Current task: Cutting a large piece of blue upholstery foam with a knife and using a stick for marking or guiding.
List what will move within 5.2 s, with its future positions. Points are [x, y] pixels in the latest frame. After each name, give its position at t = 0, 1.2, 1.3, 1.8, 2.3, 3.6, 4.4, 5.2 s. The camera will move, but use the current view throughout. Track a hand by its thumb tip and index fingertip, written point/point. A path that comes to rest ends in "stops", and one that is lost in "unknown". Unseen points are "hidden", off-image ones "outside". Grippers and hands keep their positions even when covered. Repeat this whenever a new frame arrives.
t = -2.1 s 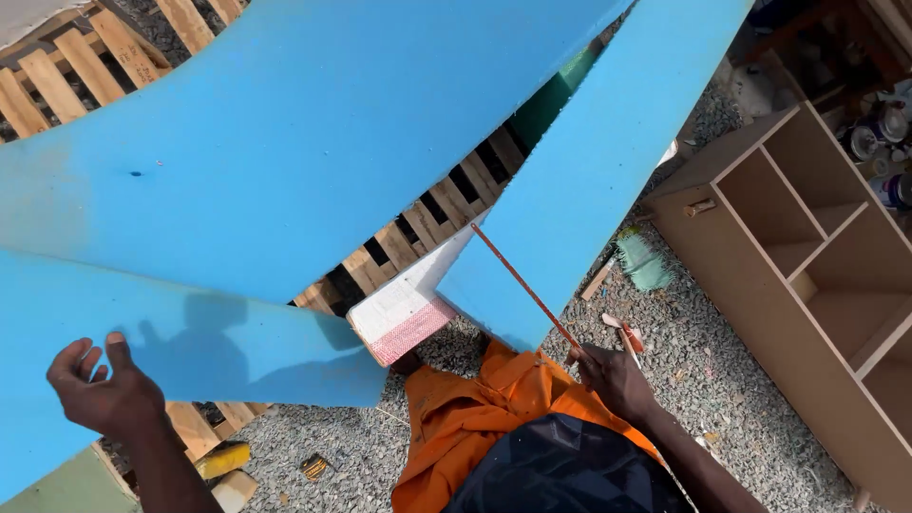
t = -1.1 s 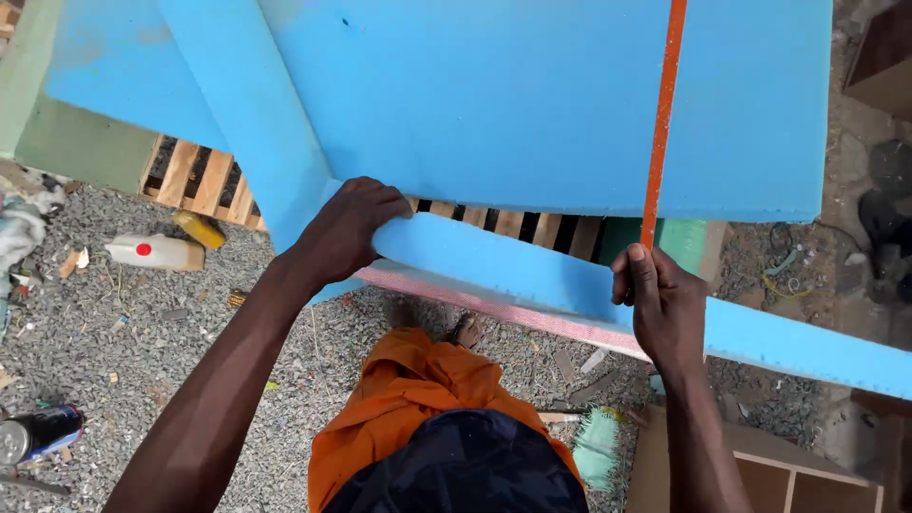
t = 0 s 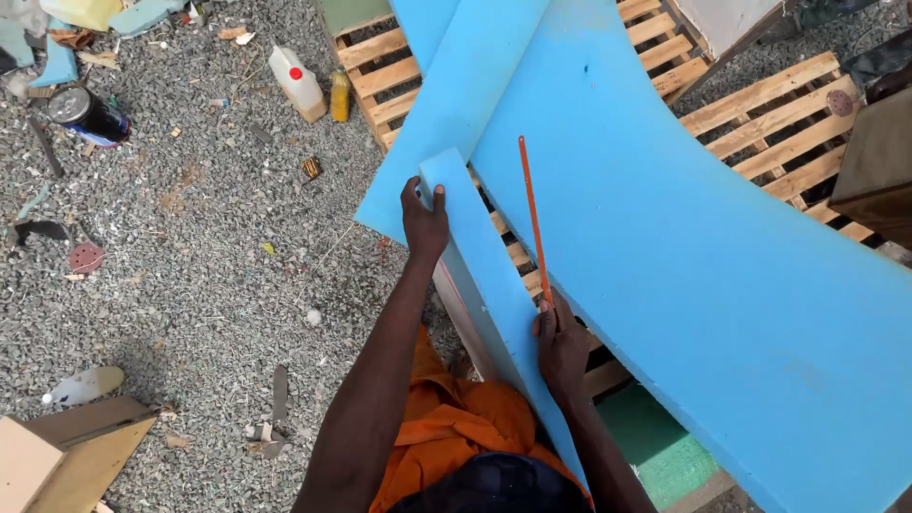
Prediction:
orange hacksaw blade: [534, 222] [444, 190] [442, 189] [471, 231] [507, 283] [547, 360] [510, 252] [562, 339]
wedge-shaped blue foam piece: [506, 313] [482, 322] [487, 322] [502, 334] [512, 343] [541, 378] [529, 309] [549, 316]
left hand: [441, 184]/[416, 170] [432, 189]/[437, 167] [439, 190]/[447, 178] [443, 192]/[458, 185] [454, 193]/[463, 185] [487, 274]/[462, 264] [503, 239]/[512, 223] [495, 222]/[512, 206]
right hand: [548, 306]/[542, 295] [475, 247]/[486, 237] [467, 238]/[481, 225] [500, 281]/[503, 262] [526, 324]/[530, 304] [568, 393]/[561, 370] [521, 273]/[521, 258] [580, 369]/[576, 341]

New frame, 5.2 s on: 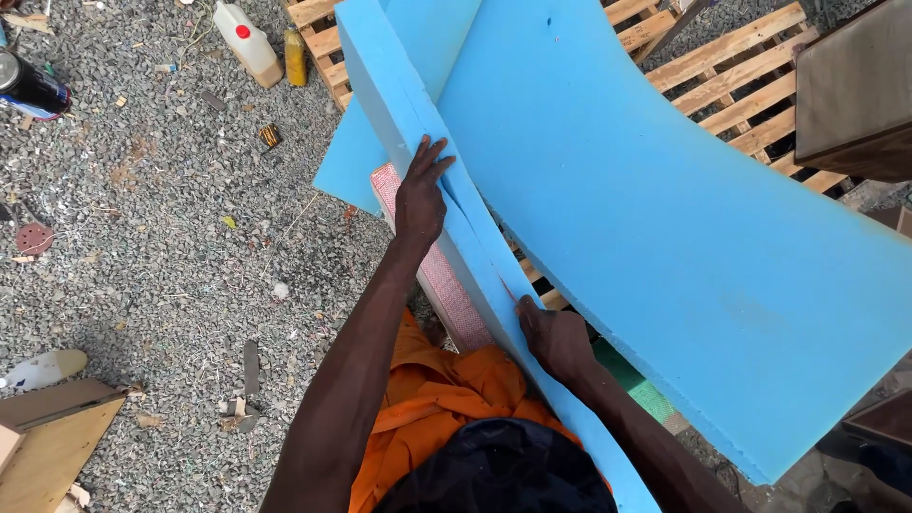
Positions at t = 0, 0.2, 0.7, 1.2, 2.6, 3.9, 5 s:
orange hacksaw blade: [507, 289] [469, 231] [457, 212] hidden [489, 286] [505, 341] [516, 379]
wedge-shaped blue foam piece: [473, 256] [449, 213] [447, 222] [448, 215] [409, 173] [418, 178] [429, 162]
left hand: [435, 172]/[451, 154] [405, 127]/[424, 106] [441, 182]/[449, 161] [436, 184]/[453, 157] [437, 194]/[452, 171] [492, 293]/[492, 293] [482, 279]/[517, 275]
right hand: [525, 318]/[521, 290] [480, 255]/[484, 251] [479, 249]/[474, 227] [504, 285]/[499, 265] [506, 309]/[503, 285] [524, 382]/[523, 363] [522, 407]/[526, 413]

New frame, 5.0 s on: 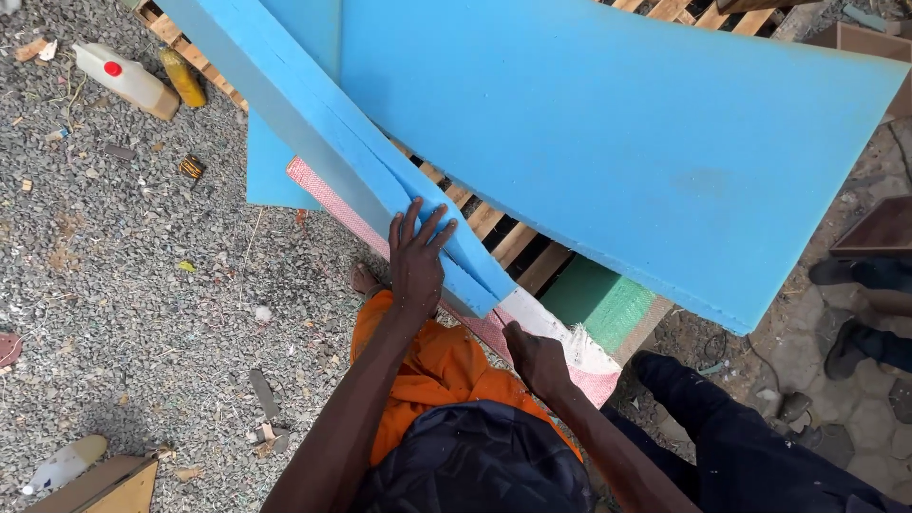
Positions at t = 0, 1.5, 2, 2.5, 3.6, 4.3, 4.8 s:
orange hacksaw blade: [497, 318] [575, 227] outside hidden [355, 74] [211, 58] [235, 83]
wedge-shaped blue foam piece: [325, 135] outside outside [310, 175] [357, 196] stops
left hand: [426, 235]/[456, 218] outside unknown
right hand: [511, 342]/[517, 346] [574, 282]/[567, 300] [606, 79]/[603, 94] [446, 318]/[461, 216] [391, 143]/[384, 139] [291, 115]/[268, 81] [299, 133]/[300, 114]

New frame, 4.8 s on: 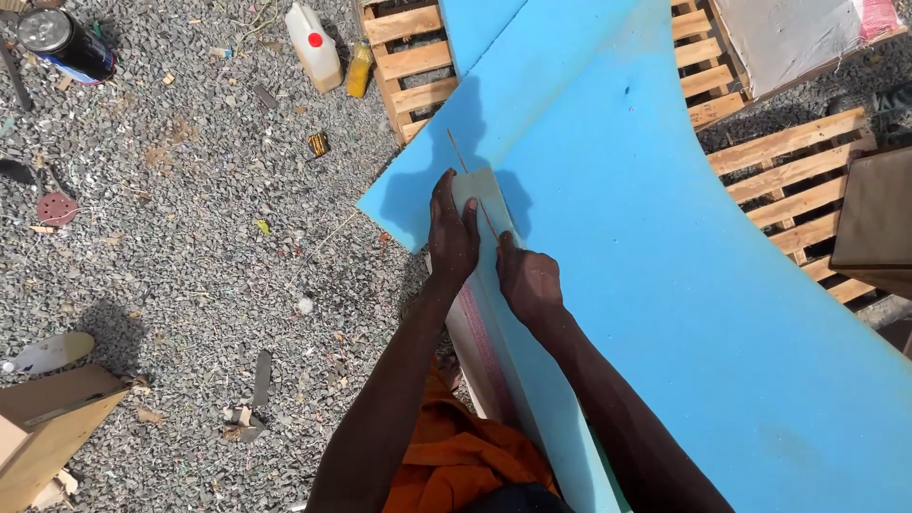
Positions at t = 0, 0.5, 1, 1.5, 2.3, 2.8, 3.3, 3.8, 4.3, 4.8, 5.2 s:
orange hacksaw blade: [472, 185] [483, 210] [505, 267] [535, 333] hidden hidden [584, 465] [598, 504] outside outside outside
wedge-shaped blue foam piece: [530, 356] [528, 366] [535, 377] [540, 390] [545, 412] [544, 400] [566, 424] [578, 457] [587, 489] [573, 482] [579, 491]
left hand: [470, 199]/[451, 170] [478, 200]/[484, 198] [480, 201]/[488, 178] [517, 281]/[518, 273] [504, 308]/[523, 294] [504, 295]/[524, 283] [594, 450]/[589, 436] [575, 457]/[602, 447] [599, 475]/[599, 457] outside outside
right hand: [500, 256]/[507, 237] [501, 261]/[509, 248] [519, 307]/[525, 289] [543, 369]/[554, 351] [556, 392]/[552, 366] [580, 456]/[581, 431] [598, 504]/[596, 476] outside outside outside outside

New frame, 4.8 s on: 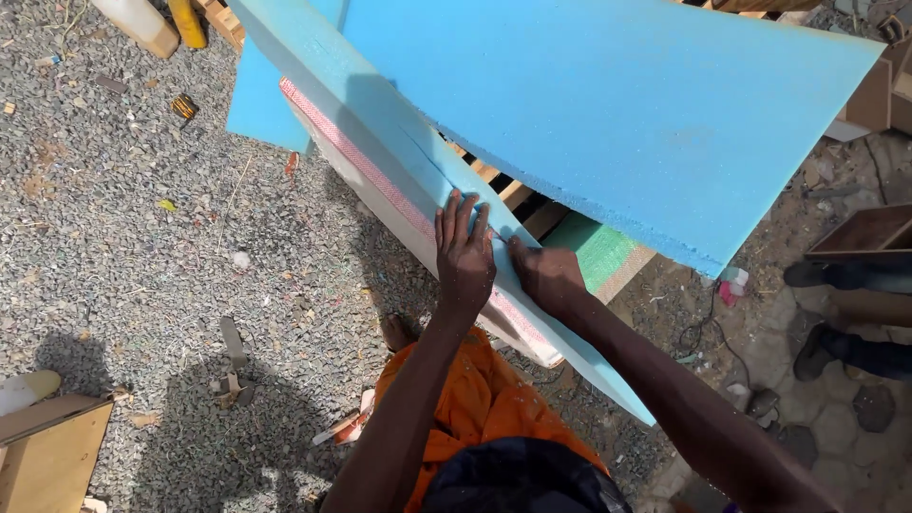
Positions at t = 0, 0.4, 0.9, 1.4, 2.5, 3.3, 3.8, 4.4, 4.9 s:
orange hacksaw blade: [497, 237] [537, 271] [574, 301] [618, 346] [648, 387] [648, 410] [635, 345] [611, 228] [514, 133]
wedge-shaped blue foam piece: [425, 171] [448, 192] [465, 201] [490, 231] [518, 238] [527, 254] [524, 235] [482, 229] [397, 140]
left hand: [495, 229]/[489, 208] [495, 235]/[499, 203] [493, 234]/[505, 199] [559, 264]/[549, 258] [561, 305]/[590, 278] [567, 298]/[594, 271] [573, 294]/[590, 269] [572, 305]/[570, 285] [279, 50]/[276, 43]
right hand: [524, 259]/[524, 251] [574, 309]/[567, 290] [602, 328]/[599, 319] [646, 371]/[634, 351] [676, 417]/[665, 396] [667, 439]/[661, 424] [696, 493]/[689, 473] [623, 289]/[619, 297] unknown

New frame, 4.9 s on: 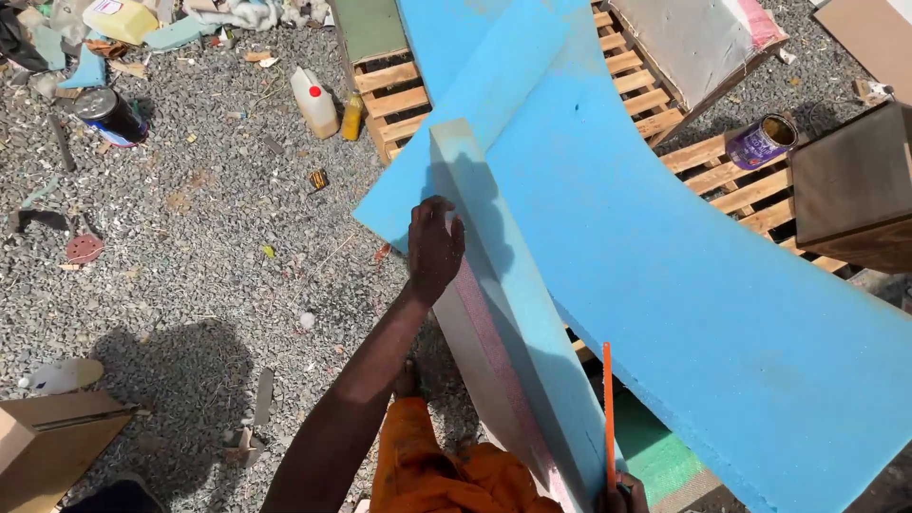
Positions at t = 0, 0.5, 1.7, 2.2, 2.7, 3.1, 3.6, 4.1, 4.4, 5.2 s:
orange hacksaw blade: [629, 347] [566, 242] [455, 158] [463, 173] [491, 214] [500, 235] [511, 262] hidden hidden hidden
wedge-shaped blue foam piece: [520, 313] [507, 264] [509, 248] [511, 241] [512, 236] [528, 272] [545, 294] [539, 319] stops
left hand: [455, 217]/[453, 211] [452, 139]/[444, 130] [441, 145]/[461, 135] [437, 138]/[466, 124] [445, 137]/[474, 122] [490, 171]/[479, 173] [477, 175]/[495, 168] [461, 201]/[496, 174] [479, 194]/[498, 170] [516, 245]/[516, 242]

